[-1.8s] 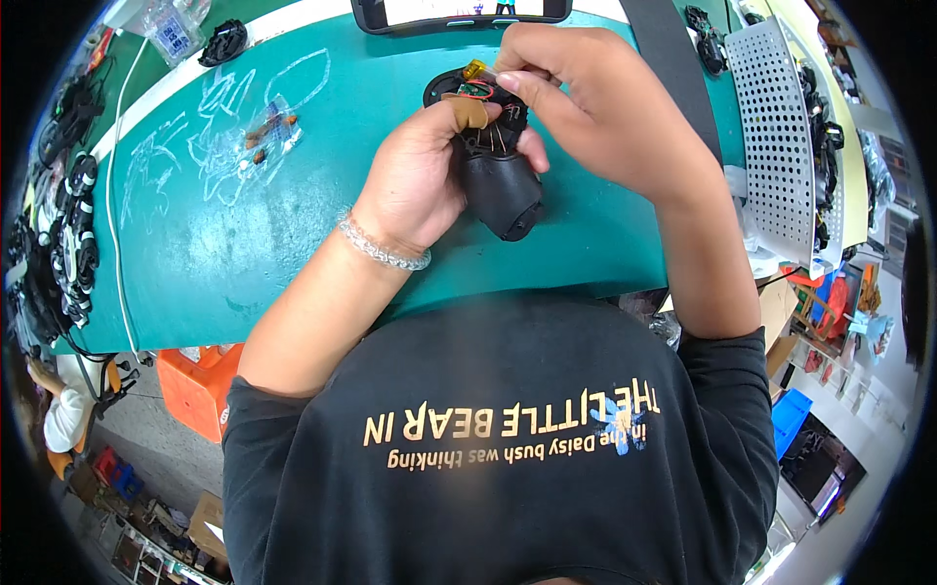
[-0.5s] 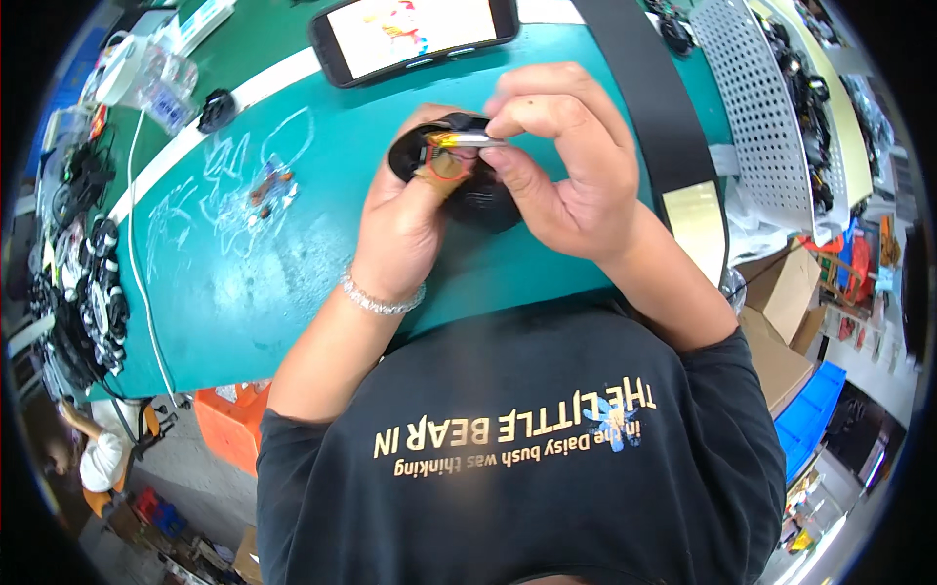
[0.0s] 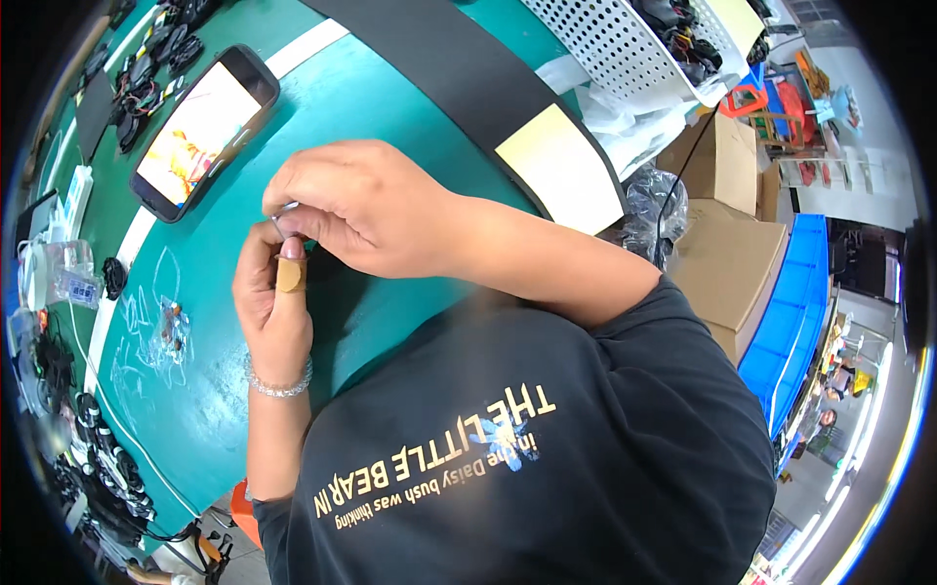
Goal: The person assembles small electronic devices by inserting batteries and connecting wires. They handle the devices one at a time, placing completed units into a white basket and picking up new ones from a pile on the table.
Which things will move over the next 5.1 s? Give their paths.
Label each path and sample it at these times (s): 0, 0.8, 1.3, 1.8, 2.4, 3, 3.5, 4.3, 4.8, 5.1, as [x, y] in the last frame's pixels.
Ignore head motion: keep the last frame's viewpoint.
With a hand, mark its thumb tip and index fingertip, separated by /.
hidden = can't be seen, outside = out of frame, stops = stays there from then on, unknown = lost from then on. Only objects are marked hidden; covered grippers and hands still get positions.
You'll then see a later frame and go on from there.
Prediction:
black plastic device housing: [315, 252] [327, 259] [327, 265] [322, 275] [266, 266] [259, 280] [251, 283] [256, 291] [256, 294] [237, 308]
small silver battery with yellow tape: [283, 216] [224, 227] [229, 228] [233, 225] [217, 235] [228, 253] [224, 262] [225, 268] [227, 272] [234, 271]
small black foam strip: hidden hidden [487, 123] [464, 107] [259, 212] [243, 239] [243, 244] [241, 258] [241, 257] [243, 247]
left hand: [290, 239]/[302, 237] [226, 249]/[252, 237] [227, 243]/[252, 236] [230, 240]/[251, 231] [233, 246]/[220, 248] [248, 266]/[224, 269] [247, 276]/[221, 279] [250, 285]/[218, 284] [252, 288]/[220, 289] [262, 288]/[226, 289]
right hand: [293, 231]/[281, 209] [512, 145]/[499, 132] [491, 108]/[489, 103] [466, 74]/[445, 80] [261, 210]/[254, 197] [236, 248]/[236, 224] [240, 253]/[231, 227] [237, 268]/[233, 246] [234, 269]/[235, 245] [235, 280]/[235, 246]

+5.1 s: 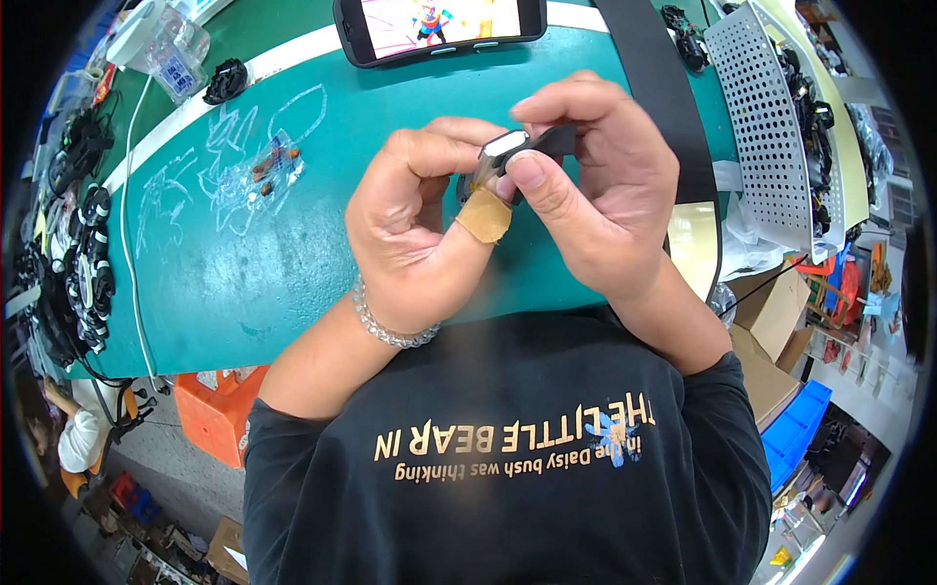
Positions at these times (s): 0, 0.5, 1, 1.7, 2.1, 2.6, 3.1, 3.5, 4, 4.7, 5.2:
black plastic device housing: [468, 190] [523, 208] [506, 207] [504, 231] hidden hidden hidden hidden [474, 200] [508, 226] [528, 214]
small silver battery with yellow tape: [499, 154] [512, 149] [479, 142] [501, 168] [510, 204] [506, 216] [526, 267] [552, 282] [548, 176] [531, 142] [518, 165]
small black foam strip: [545, 143] [549, 148] [523, 144] [534, 179] [529, 236] [521, 246] [514, 290] [534, 296] [556, 179] hidden hidden
left hand: [510, 190]/[481, 163] [508, 182]/[495, 146] [474, 170]/[463, 135] [479, 182]/[500, 149] [490, 208]/[525, 188] [485, 222]/[518, 195] [496, 255]/[551, 212] [519, 264]/[567, 254] [530, 190]/[516, 173] [516, 179]/[504, 169] [520, 182]/[505, 157]
right hand: [508, 163]/[528, 134] [516, 159]/[526, 138] [530, 164]/[542, 102] [545, 177]/[551, 144] [533, 245]/[545, 185] [515, 290]/[516, 157] [525, 330]/[516, 239] [545, 333]/[541, 269] [551, 194]/[556, 165] [539, 146]/[536, 132] [524, 168]/[513, 149]

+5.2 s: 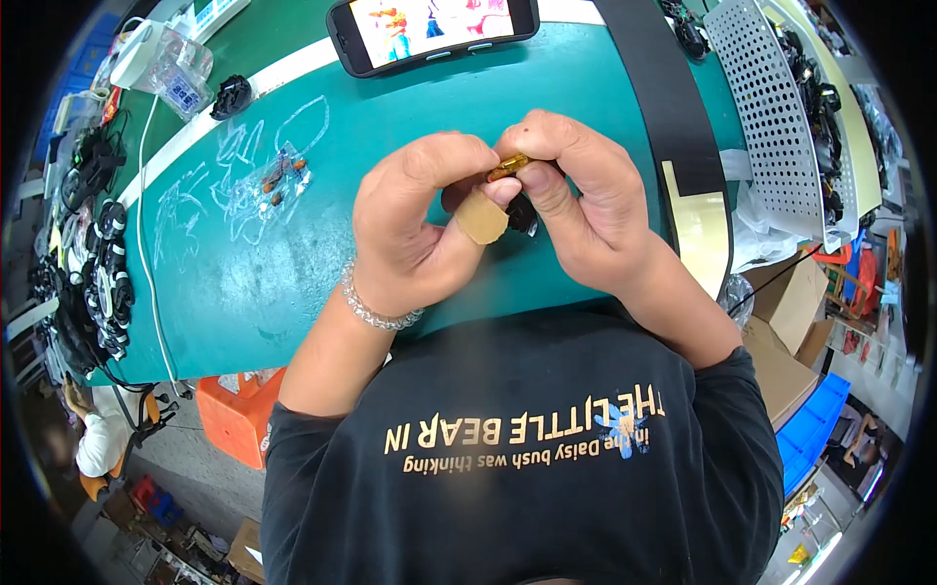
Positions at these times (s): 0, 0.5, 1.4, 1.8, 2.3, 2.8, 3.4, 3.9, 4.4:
black plastic device housing: [521, 215] [500, 206] [525, 199] [511, 158] [477, 127] [486, 137] [488, 139] stops
small silver battery with yellow tape: [508, 167] [483, 160] [552, 91] [484, 99] [513, 97] [496, 107] stops
small black foam strip: hidden [474, 152] [537, 103] [479, 112] hidden hidden hidden hidden hidden
left hand: [513, 184]/[493, 161] [489, 184]/[479, 177] [511, 172]/[498, 120] [524, 182]/[515, 123] [483, 141]/[482, 102] [489, 143]/[488, 111] [487, 148]/[494, 115] stops
right hand: [515, 169]/[502, 152] [479, 187]/[462, 130] [555, 91]/[526, 96] [488, 110]/[474, 101] [502, 105]/[493, 81] [510, 112]/[510, 95] [505, 111]/[516, 97] [505, 109]/[511, 99] [511, 120]/[510, 104]

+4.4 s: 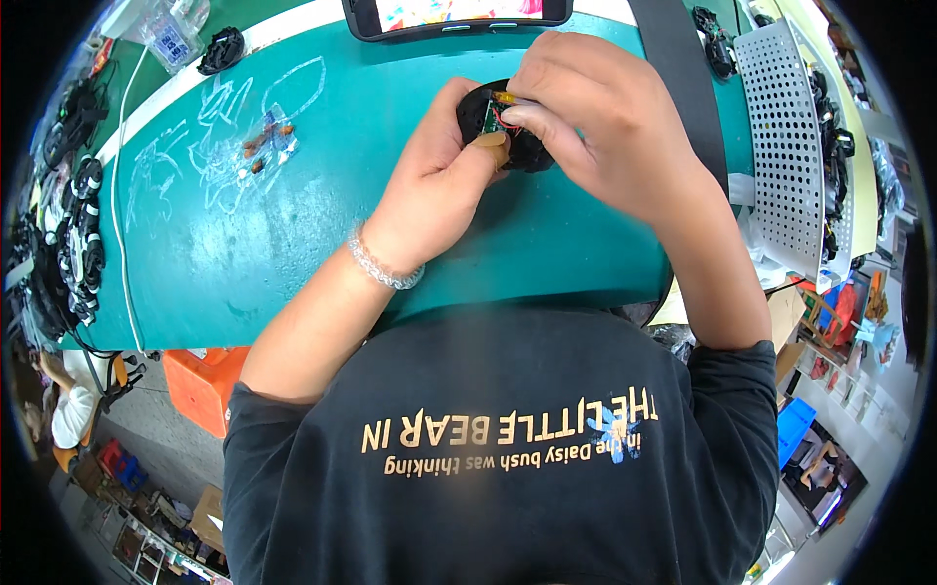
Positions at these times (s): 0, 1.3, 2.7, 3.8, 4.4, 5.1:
black plastic device housing: [505, 127] [508, 130] [544, 187] [551, 185] [557, 190] [552, 183]
small silver battery with yellow tape: [512, 99] [519, 100] [548, 187] [562, 183] [569, 187] [530, 145]
small black foam strip: hidden hidden [580, 177] [586, 179] [591, 183] [549, 142]
left hand: [500, 138]/[509, 108] [503, 137]/[511, 110] [529, 203]/[532, 158] [538, 207]/[525, 174] [540, 212]/[534, 178] [514, 191]/[528, 107]
right hand: [530, 111]/[533, 94] [545, 114]/[557, 97] [559, 216]/[571, 163] [548, 209]/[565, 180] [549, 209]/[570, 182] [536, 251]/[576, 115]

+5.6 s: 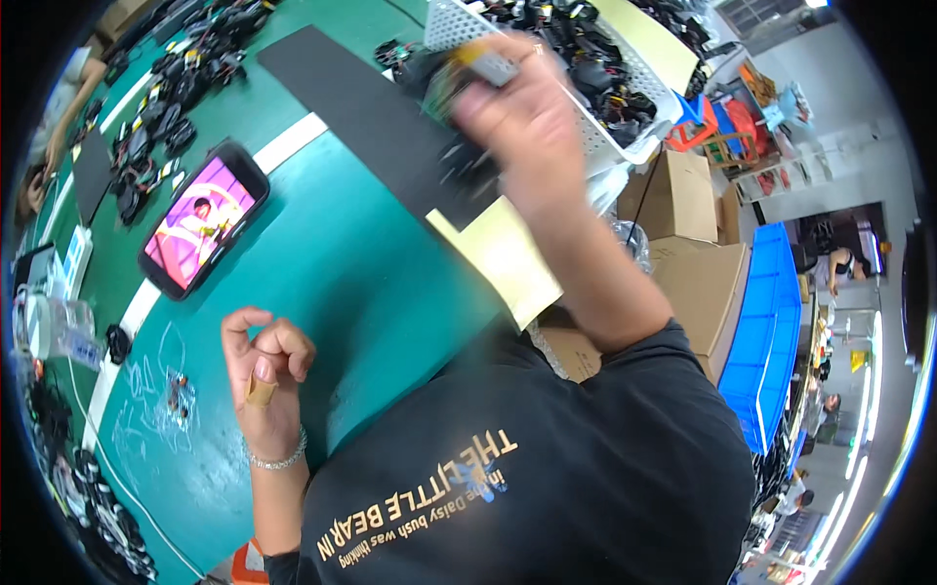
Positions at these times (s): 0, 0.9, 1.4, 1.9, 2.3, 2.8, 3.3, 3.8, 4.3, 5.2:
black plastic device housing: [457, 99] [644, 71] [637, 106] hidden hidden hidden hidden hidden hidden hidden
black plastic device housing: hidden hidden hidden hidden hidden [246, 101] [277, 63] [266, 252] [291, 277] [86, 355]
left hand: [263, 354]/[267, 315] [258, 309]/[266, 300] [266, 308]/[272, 295] [282, 305]/[285, 298] [305, 296]/[303, 294] [314, 302]/[312, 303] [315, 298]/[313, 299] [268, 309]/[276, 266] [287, 293]/[297, 256] [93, 358]/[91, 360]
right hand: [461, 104]/[466, 45] [647, 73]/[642, 56] [651, 104]/[634, 85] [378, 43]/[363, 7] [197, 136]/[176, 116] [232, 124]/[217, 112] [247, 60]/[245, 59] [209, 224]/[221, 219] [258, 214]/[234, 233] [229, 179]/[217, 160]

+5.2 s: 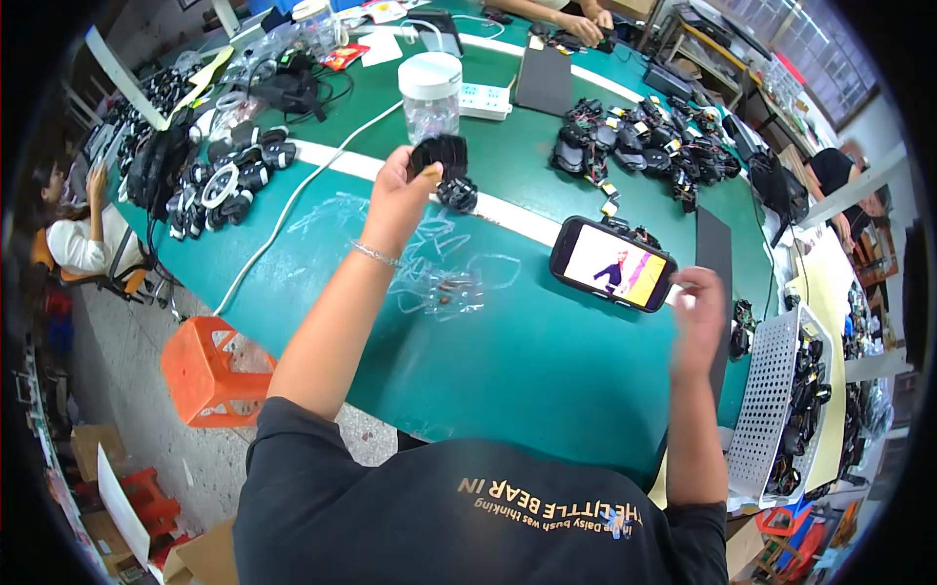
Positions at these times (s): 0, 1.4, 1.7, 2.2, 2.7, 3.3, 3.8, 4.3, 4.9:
black plastic device housing: [438, 158] [541, 62] [555, 66] [588, 59] [708, 288] [701, 367] [775, 329] [867, 311] [862, 306]
left hand: [441, 170]/[432, 165] [533, 66]/[534, 63] [547, 67]/[549, 67] [581, 57]/[583, 59] [702, 300]/[703, 279] [634, 407]/[640, 390] [622, 401]/[621, 394] [621, 389]/[620, 384] [616, 375]/[615, 368]
right hand: [673, 294]/[679, 276] [644, 389]/[647, 378] [632, 392]/[636, 380] [627, 388]/[629, 382] [702, 385]/[713, 354] [708, 366]/[700, 357] [782, 333]/[771, 329] [874, 314]/[864, 305] [866, 299]/[856, 305]

